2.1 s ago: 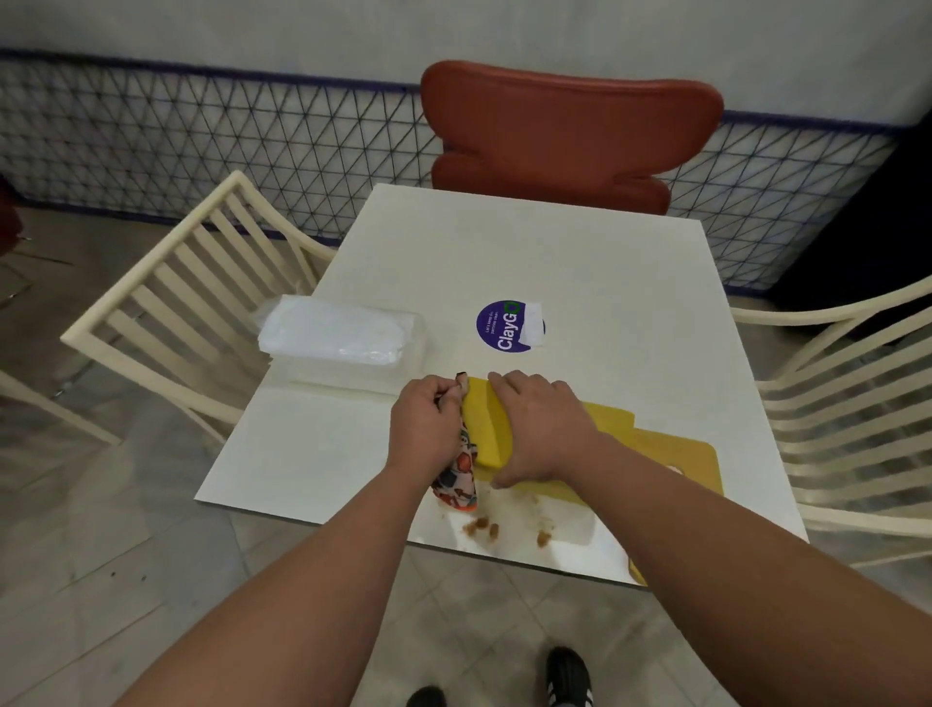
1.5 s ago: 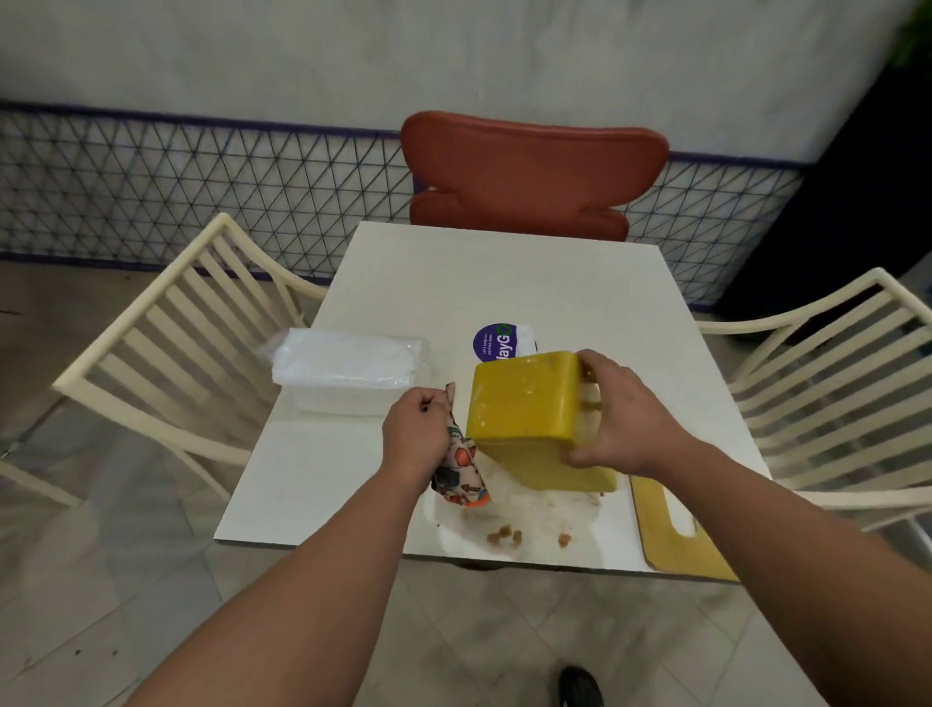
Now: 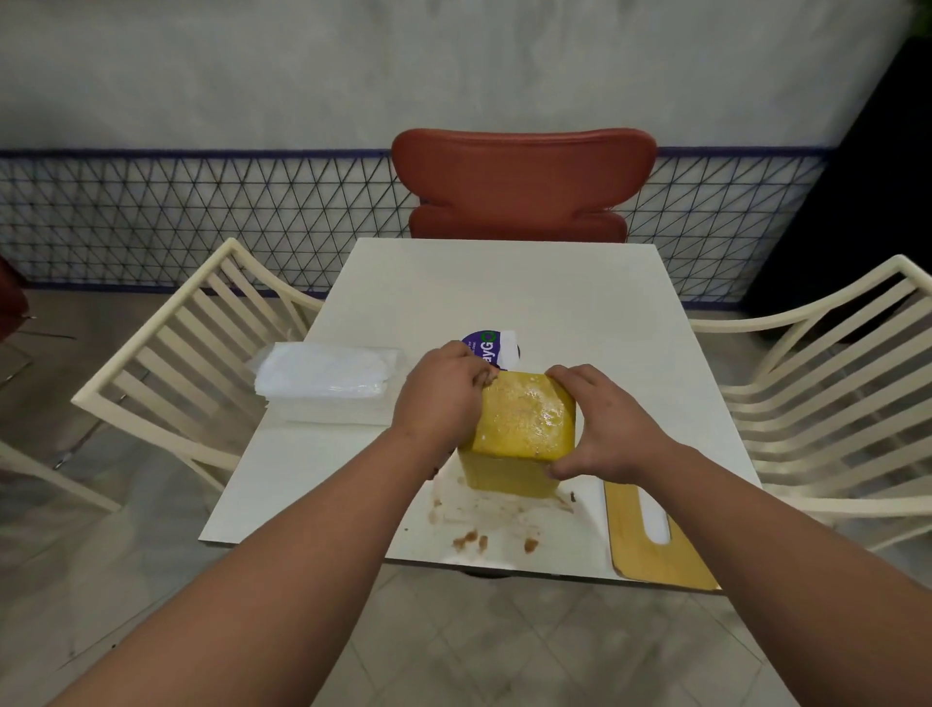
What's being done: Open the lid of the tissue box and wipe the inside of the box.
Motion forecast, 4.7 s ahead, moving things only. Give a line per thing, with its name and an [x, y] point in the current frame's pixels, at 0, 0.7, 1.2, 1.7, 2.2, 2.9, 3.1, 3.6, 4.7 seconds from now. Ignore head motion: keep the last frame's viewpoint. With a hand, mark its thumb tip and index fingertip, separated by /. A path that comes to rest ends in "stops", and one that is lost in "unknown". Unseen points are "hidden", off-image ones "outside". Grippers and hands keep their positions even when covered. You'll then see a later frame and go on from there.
multicolored patterned cloth: [484, 376] [485, 386] [490, 374] [506, 380] [504, 380] [519, 397] [524, 422] [525, 424] [492, 480]
left hand: [480, 364]/[489, 373] [481, 382]/[488, 385] [483, 369]/[490, 371] [503, 374]/[504, 379] [500, 375]/[506, 378] [518, 398]/[525, 399] [518, 424]/[526, 426] [524, 422]/[525, 427] [508, 392]/[508, 368]

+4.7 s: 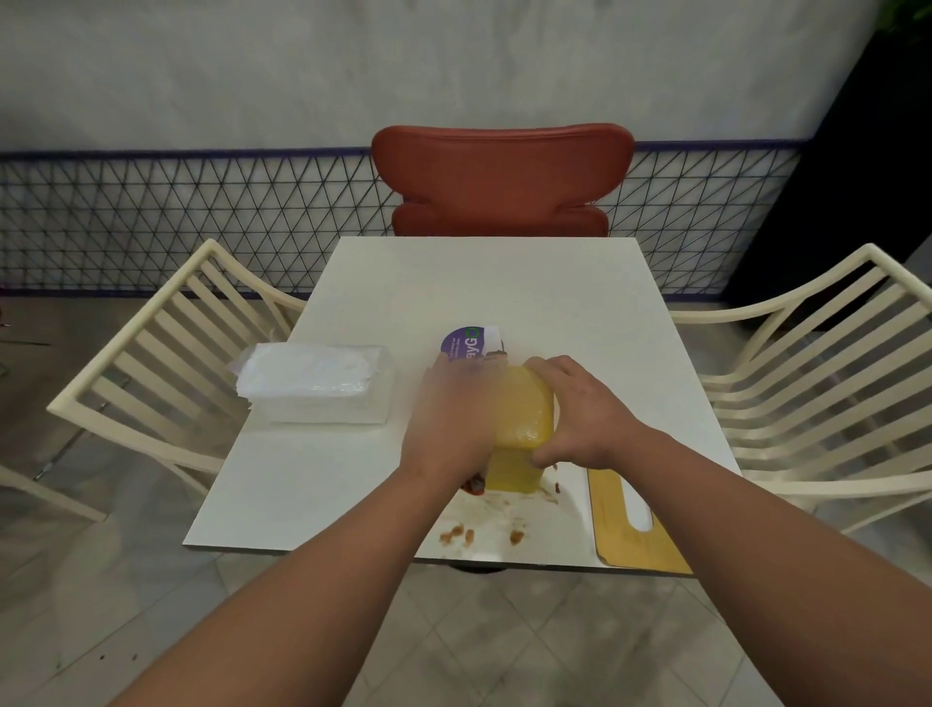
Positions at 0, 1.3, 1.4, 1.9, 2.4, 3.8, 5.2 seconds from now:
multicolored patterned cloth: [475, 474] [531, 372] [544, 369] [546, 391] [532, 410] [492, 363] [551, 431]
left hand: [488, 386]/[488, 363] [530, 370]/[538, 368] [547, 375]/[557, 372] [534, 402]/[548, 402] [518, 416]/[530, 416] [485, 365]/[497, 356] [549, 425]/[562, 418]

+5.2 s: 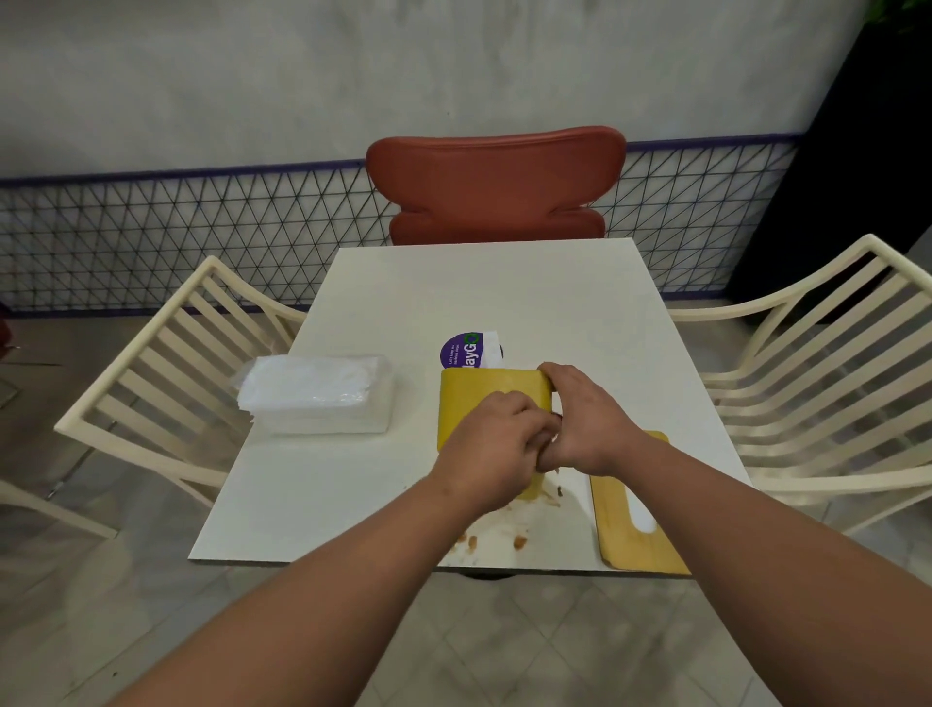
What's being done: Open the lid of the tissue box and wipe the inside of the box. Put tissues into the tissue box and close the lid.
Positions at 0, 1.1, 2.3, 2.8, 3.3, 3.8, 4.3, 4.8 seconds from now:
yellow tissue box: [494, 423] [491, 428] [487, 482] [485, 488] [489, 521] stops
multicolored patterned cloth: [548, 434] [412, 483] [367, 490] [368, 498] [474, 390] [584, 369] [604, 395] [600, 387]
left hand: [545, 428]/[558, 421] [405, 378]/[413, 407] [397, 430]/[395, 448] [407, 436]/[400, 454] [482, 322]/[480, 349] [581, 334]/[563, 311] [566, 362]/[562, 346] [561, 343]/[552, 339]
right hand: [531, 460]/[535, 374] [516, 473]/[526, 370] [561, 438]/[563, 440] [560, 452]/[561, 457] [512, 354]/[512, 361] [607, 344]/[600, 349] [635, 384]/[631, 381] [613, 340]/[624, 330]

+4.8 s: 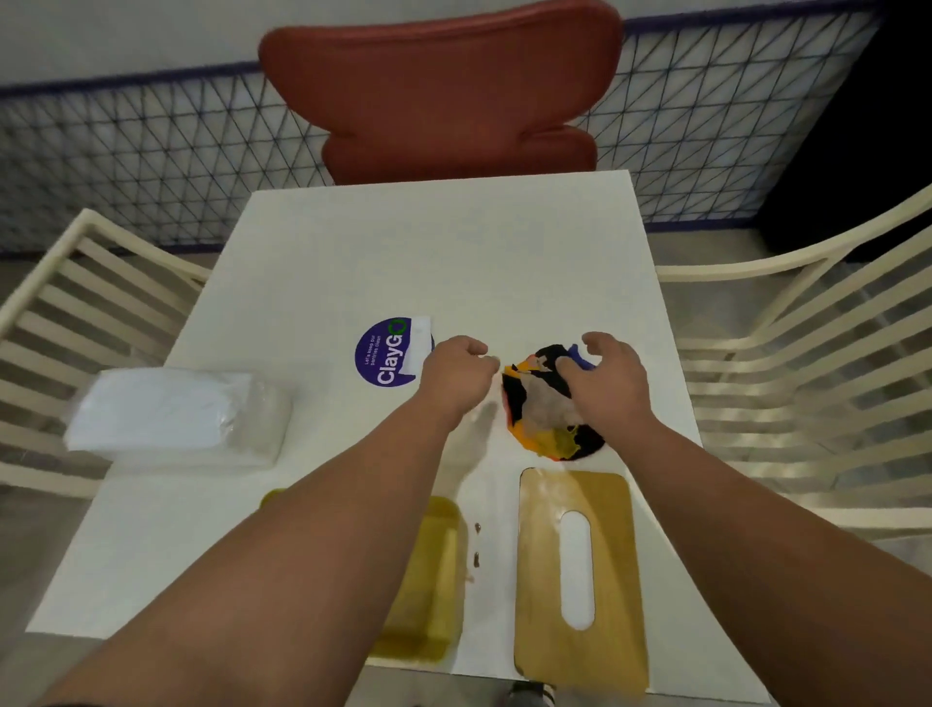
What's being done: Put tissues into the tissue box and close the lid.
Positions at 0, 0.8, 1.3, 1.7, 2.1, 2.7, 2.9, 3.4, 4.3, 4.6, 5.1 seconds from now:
clear plastic tissue wrapper: [181, 417] [181, 417] [179, 417] [177, 418] [177, 417] [182, 413] [183, 416] [188, 420] [146, 429] [157, 433] [105, 446]
stack of white tissues: [157, 410] [157, 410] [157, 410] [157, 410] [160, 411] [159, 408] [159, 413] [155, 420] [86, 438] [23, 454] outside
left hand: [492, 358]/[485, 346] [50, 378]/[66, 382] [76, 411]/[78, 410] [96, 390]/[110, 411] [120, 393]/[135, 402] [114, 395]/[139, 411] [115, 408]/[144, 415] [104, 419]/[131, 422] [51, 440]/[74, 430] outside/[14, 444] outside
right hand: [562, 356]/[584, 335] [248, 366]/[267, 364] [237, 380]/[279, 388] [237, 386]/[257, 392] [263, 382]/[254, 390] [271, 374]/[258, 382] [268, 372]/[262, 381] [272, 371]/[285, 375] [168, 442]/[202, 393] [179, 440]/[206, 397] [152, 414]/[172, 395]

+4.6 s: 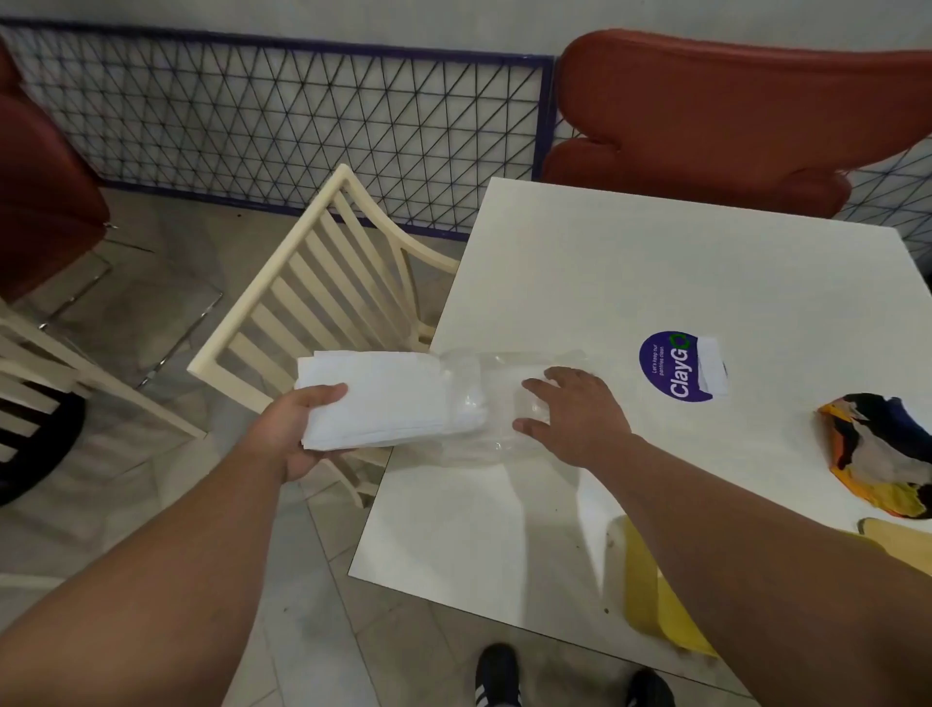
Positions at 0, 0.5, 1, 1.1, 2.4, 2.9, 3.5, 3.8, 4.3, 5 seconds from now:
clear plastic tissue wrapper: [502, 404] [482, 409] [567, 434] [567, 434] [567, 434] [567, 434] [567, 434] [567, 434] [567, 434] [513, 408]
stack of white tissues: [390, 399] [368, 318] [708, 215] [739, 271] [740, 570] [726, 573] [714, 567] [711, 568] [688, 591] [688, 591]
left hand: [351, 392]/[350, 386] [312, 318]/[313, 311] [631, 216]/[643, 216] [678, 259]/[688, 264] [717, 557]/[708, 547] [685, 558]/[671, 537] [692, 569]/[695, 552] [691, 575]/[696, 549] [713, 541]/[713, 516] [378, 400]/[374, 406]
right hand: [515, 415]/[525, 376] [515, 385]/[518, 369] [671, 348]/[595, 367] [752, 355]/[672, 346] [823, 586]/[861, 561] [793, 590]/[831, 559] [806, 638]/[775, 560] [796, 635]/[767, 562] [782, 578]/[774, 540] [585, 373]/[607, 366]

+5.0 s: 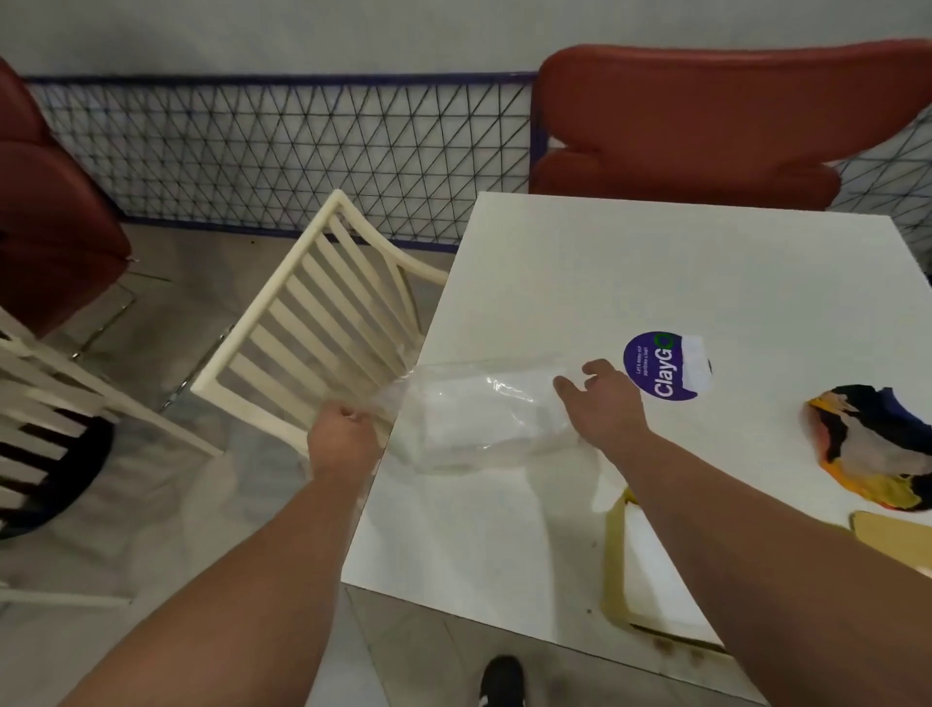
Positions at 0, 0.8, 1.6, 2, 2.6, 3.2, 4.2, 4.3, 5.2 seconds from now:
clear plastic tissue wrapper: [488, 413] [497, 411] [490, 417] [499, 416] [493, 407] [476, 416] [563, 459] stops
stack of white tissues: [488, 415] [490, 414] [449, 421] [422, 429] [378, 436] [337, 377] [820, 565] [830, 594] [773, 602]
left hand: [361, 410]/[359, 417] [468, 412]/[455, 423] [408, 426]/[414, 421] [377, 426]/[378, 422] [335, 436]/[341, 431] [289, 392]/[294, 387] [691, 504]/[674, 498] [703, 529]/[683, 531] [673, 535]/[648, 514]
right hand: [559, 376]/[584, 368] [572, 385]/[571, 400] [586, 387]/[578, 403] [595, 394]/[587, 400] [481, 442]/[484, 404] [474, 427]/[487, 394] [924, 488]/[841, 506] [880, 554]/[849, 543] [823, 564]/[832, 520]

